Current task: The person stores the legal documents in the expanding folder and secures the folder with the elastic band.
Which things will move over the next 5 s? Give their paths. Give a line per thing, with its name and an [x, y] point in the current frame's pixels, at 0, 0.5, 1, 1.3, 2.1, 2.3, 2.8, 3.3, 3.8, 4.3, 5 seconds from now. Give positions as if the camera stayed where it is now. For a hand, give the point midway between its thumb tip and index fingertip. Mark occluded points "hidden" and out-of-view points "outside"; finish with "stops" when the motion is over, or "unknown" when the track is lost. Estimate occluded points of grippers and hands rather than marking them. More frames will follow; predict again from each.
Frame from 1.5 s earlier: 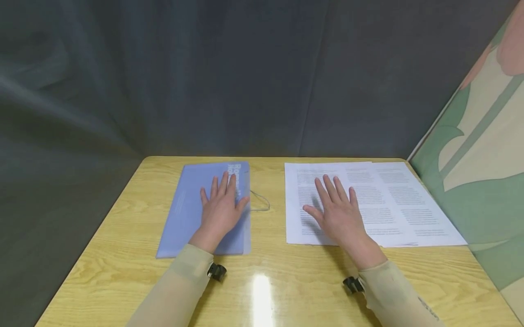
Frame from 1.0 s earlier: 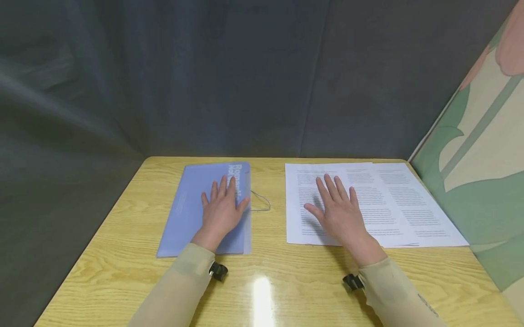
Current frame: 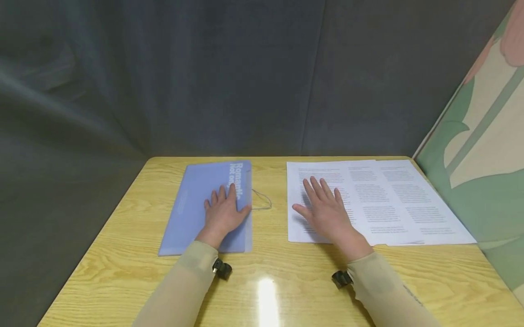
blue translucent expanding folder: [210, 206] [212, 207] [219, 206] [224, 207] [229, 209] [229, 209] [229, 209] [231, 208] [229, 208] [230, 206] [232, 205]
left hand: [246, 195] [249, 197] [254, 198] [259, 199] [261, 199] [261, 197] [252, 202] [236, 192] [230, 186] stops

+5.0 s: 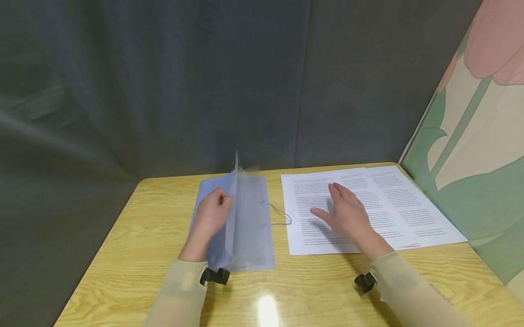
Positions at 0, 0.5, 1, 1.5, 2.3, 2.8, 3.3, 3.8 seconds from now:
right hand: [328, 197] [345, 194] [353, 200] [351, 210] [351, 208] [350, 208] [352, 202] [349, 197]

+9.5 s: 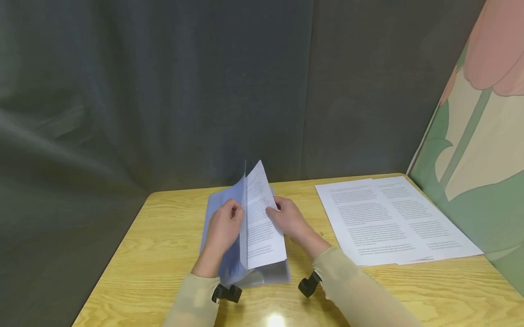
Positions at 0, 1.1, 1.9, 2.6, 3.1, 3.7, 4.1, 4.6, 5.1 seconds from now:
right hand: [273, 203] [272, 205] [270, 207] [270, 216] [269, 216] [275, 203] [290, 199] [311, 198] [332, 199]

